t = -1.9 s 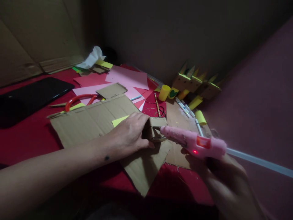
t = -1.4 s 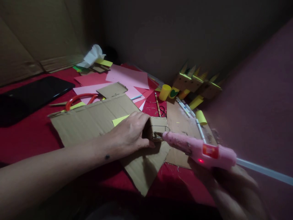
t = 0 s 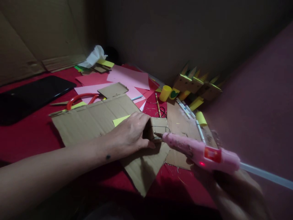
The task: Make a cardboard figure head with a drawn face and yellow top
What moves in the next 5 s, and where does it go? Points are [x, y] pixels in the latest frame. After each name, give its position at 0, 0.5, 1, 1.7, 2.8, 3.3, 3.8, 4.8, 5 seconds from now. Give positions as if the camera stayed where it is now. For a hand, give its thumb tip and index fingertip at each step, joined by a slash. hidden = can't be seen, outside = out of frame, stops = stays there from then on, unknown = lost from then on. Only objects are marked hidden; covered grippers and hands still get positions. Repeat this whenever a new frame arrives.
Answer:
pink hot glue gun: [206, 155] [201, 143] [201, 144] [204, 149] [204, 144] [207, 144] [210, 146] [214, 152] [211, 151]
right hand: [196, 166]/[189, 154] [190, 156]/[185, 150] [192, 157]/[185, 147] [193, 162]/[186, 151] [193, 152]/[185, 140] [195, 156]/[189, 143] unknown

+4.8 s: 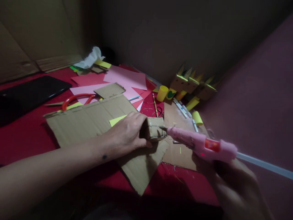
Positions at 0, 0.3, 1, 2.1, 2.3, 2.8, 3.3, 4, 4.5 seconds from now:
pink hot glue gun: [207, 147] [204, 146] [215, 143] [211, 152] [220, 158] stops
yellow paper square: [118, 122] [118, 122] [118, 122] [118, 122] [118, 122] [125, 119] [137, 108] [171, 119] [165, 123]
left hand: [151, 142]/[144, 131] [150, 142]/[144, 132] [152, 141]/[145, 130] [128, 131]/[131, 115] [117, 124]/[118, 110] [126, 123]/[120, 121] [134, 111]/[129, 115] [170, 122]/[161, 119] [162, 121]/[154, 121]
right hand: [197, 157]/[190, 148] [196, 158]/[189, 149] [212, 151]/[220, 133] [220, 160]/[214, 142] [205, 180]/[193, 156] [164, 146]/[168, 111] [162, 143]/[165, 112] [186, 123]/[186, 99] [174, 128]/[173, 110]

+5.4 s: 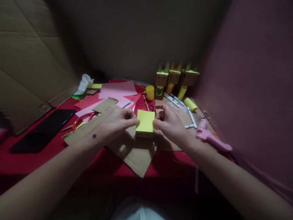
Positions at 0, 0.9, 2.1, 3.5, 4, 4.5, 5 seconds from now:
left hand: [140, 121]/[134, 124] [142, 133]/[145, 120] [144, 128]/[144, 123] [138, 131]/[141, 129] [143, 136]/[144, 123] [144, 134]/[144, 121] [143, 136]/[143, 120]
right hand: [155, 122]/[152, 109] [151, 133]/[147, 120] [150, 132]/[149, 126] [150, 130]/[150, 128] [150, 132]/[146, 124] [150, 132]/[146, 128] [147, 137]/[144, 118]

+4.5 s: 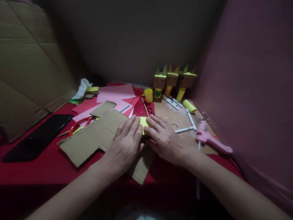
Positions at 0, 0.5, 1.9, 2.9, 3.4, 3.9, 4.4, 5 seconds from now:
small cardboard box head: [143, 131] [144, 131] [143, 129] [144, 132] [141, 125] [137, 123] [139, 126] [141, 122]
yellow paper square: [143, 125] [143, 125] [141, 124] [143, 127] [141, 119] [135, 123] [136, 125] [139, 120]
left hand: [142, 138]/[143, 125] [142, 140]/[142, 124] [143, 139]/[145, 127] [129, 139]/[130, 124] [140, 135]/[137, 112] [141, 121]/[141, 112] [147, 126]/[136, 105] [145, 122]/[144, 112]
right hand: [149, 136]/[144, 132] [146, 141]/[143, 122] [142, 153]/[144, 119] [151, 143]/[152, 109] [147, 136]/[146, 111] [148, 132]/[142, 112] [150, 134]/[142, 114] [145, 135]/[145, 115]

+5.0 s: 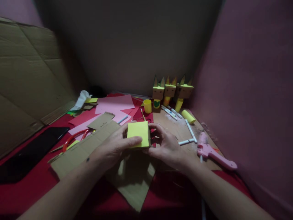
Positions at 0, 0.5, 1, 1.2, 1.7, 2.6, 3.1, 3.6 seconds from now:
small cardboard box head: [139, 136] [143, 135] [145, 139] [145, 140] [144, 141] [150, 136] [151, 128] [170, 114]
yellow paper square: [138, 134] [143, 128] [145, 128] [144, 130] [143, 133] [149, 126] [151, 118] [170, 104]
left hand: [144, 137]/[143, 125] [137, 130]/[140, 124] [144, 147]/[146, 124] [141, 145]/[148, 128] [146, 148]/[153, 131] [137, 143]/[138, 115] [148, 137]/[145, 123] [105, 125]/[104, 127]
right hand: [143, 151]/[144, 128] [145, 146]/[146, 128] [149, 142]/[145, 133] [148, 147]/[144, 133] [149, 150]/[144, 133] [161, 139]/[151, 126] [154, 138]/[155, 121] [178, 116]/[172, 111]

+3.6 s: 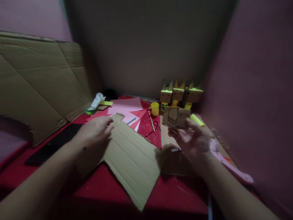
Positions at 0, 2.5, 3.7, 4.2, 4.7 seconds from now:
small cardboard box head: [176, 117] [173, 122] [176, 122] [168, 132] [162, 133]
yellow paper square: [176, 108] [173, 116] [175, 112] [166, 121] [160, 122]
right hand: [184, 119]/[179, 114] [186, 122]/[174, 112] [181, 116]/[166, 118] [169, 124]/[157, 132] [164, 125]/[155, 125]

